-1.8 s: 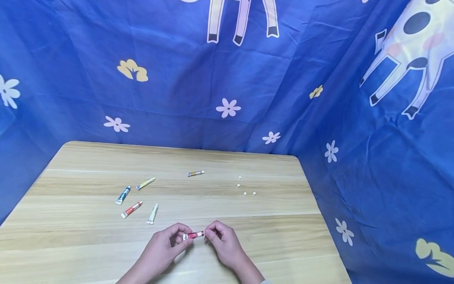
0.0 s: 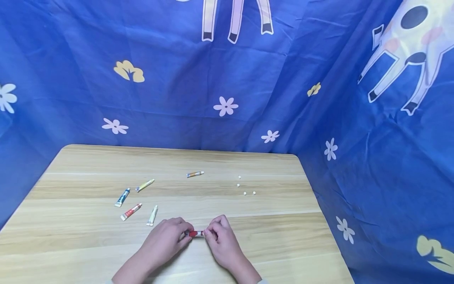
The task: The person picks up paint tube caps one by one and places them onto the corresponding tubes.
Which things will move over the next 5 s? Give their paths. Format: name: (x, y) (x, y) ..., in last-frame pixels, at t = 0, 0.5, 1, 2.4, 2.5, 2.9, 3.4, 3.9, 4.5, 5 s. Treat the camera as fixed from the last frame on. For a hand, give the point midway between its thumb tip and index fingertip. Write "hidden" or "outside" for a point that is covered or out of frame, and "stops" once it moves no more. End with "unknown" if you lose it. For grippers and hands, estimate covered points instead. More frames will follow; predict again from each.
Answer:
dark red paint tube: (195, 234) (195, 227) (193, 218) (194, 197) (195, 195) (194, 190) (195, 183) (196, 179) stops
left hand: (181, 237) (179, 230) (176, 222) (176, 200) (176, 198) (176, 193) (177, 186) (178, 181) stops
right hand: (192, 235) (194, 231) (212, 218) (247, 196) (248, 195) (248, 193) (244, 192) stops

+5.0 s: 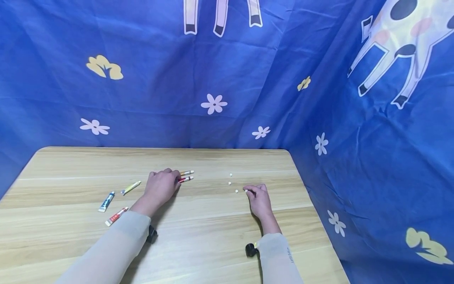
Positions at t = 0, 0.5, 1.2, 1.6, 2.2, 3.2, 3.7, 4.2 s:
orange-red paint tube: (116, 216) (116, 216) hidden hidden (118, 215) (116, 210) (117, 208) (131, 206)
small white tube cap: (246, 190) (246, 191) (246, 191) (247, 189) hidden (260, 186) (257, 184) (247, 188)
left hand: (167, 182) (158, 181) (122, 196) (114, 201) (107, 214) (102, 211) (105, 208) (115, 205)
right hand: (233, 191) (233, 191) (234, 191) (235, 191) (242, 189) (248, 186) (245, 186) (235, 189)

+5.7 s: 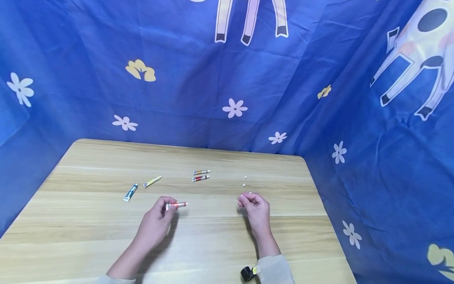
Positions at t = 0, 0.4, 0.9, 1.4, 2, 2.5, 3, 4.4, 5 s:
orange-red paint tube: (177, 205) (183, 206) (187, 207) (194, 211) (197, 213) (197, 213) stops
small white tube cap: (241, 196) (233, 199) (227, 202) (217, 206) (209, 211) stops
left hand: (163, 206) (169, 207) (174, 209) (180, 213) (183, 215) (185, 215) stops
right hand: (228, 198) (222, 201) (214, 202) (205, 207) (196, 213) stops

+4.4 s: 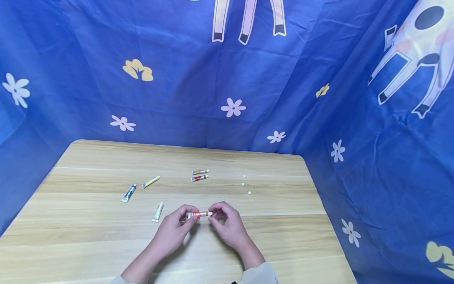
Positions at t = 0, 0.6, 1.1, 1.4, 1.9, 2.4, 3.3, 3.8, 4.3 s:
orange-red paint tube: (199, 215) (199, 215) (199, 215) (200, 217) (200, 221) (203, 221) (203, 209) (203, 199) (202, 191)
small white tube cap: (210, 214) (211, 212) (210, 214) (210, 215) hidden hidden (211, 209) (210, 197) (209, 190)
left hand: (186, 216) (186, 216) (186, 217) (187, 220) (187, 225) (189, 224) (187, 212) (187, 201) (186, 193)
right hand: (196, 217) (196, 215) (197, 215) (197, 217) (198, 221) (199, 220) (208, 215) (222, 203) (242, 190)

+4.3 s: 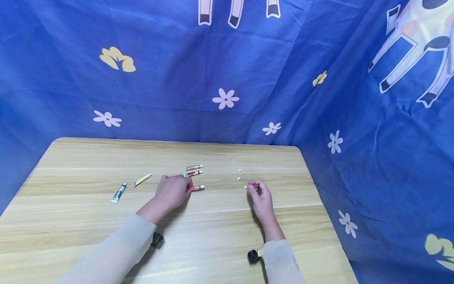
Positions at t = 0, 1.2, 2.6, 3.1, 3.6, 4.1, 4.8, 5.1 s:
left hand: (179, 191) (178, 184) (143, 206) (138, 215) (135, 219) (132, 219) (136, 218) (136, 219)

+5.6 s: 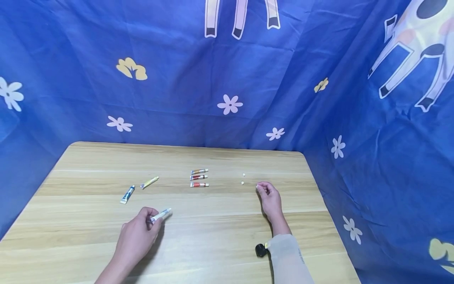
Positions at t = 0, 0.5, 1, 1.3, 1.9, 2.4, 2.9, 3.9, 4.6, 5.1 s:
white paint tube: (160, 215) (162, 214) (167, 213) (171, 213) (181, 214) (189, 215) (194, 218) stops
small white tube cap: (258, 186) (259, 186) (257, 186) (251, 188) (243, 192) (231, 199) (215, 208) (206, 215) stops
left hand: (146, 218) (147, 218) (152, 218) (157, 218) (167, 218) (174, 219) (179, 219) stops
right hand: (245, 186) (246, 186) (244, 187) (238, 188) (229, 193) (217, 200) (202, 210) (193, 217) (198, 219) (193, 220)

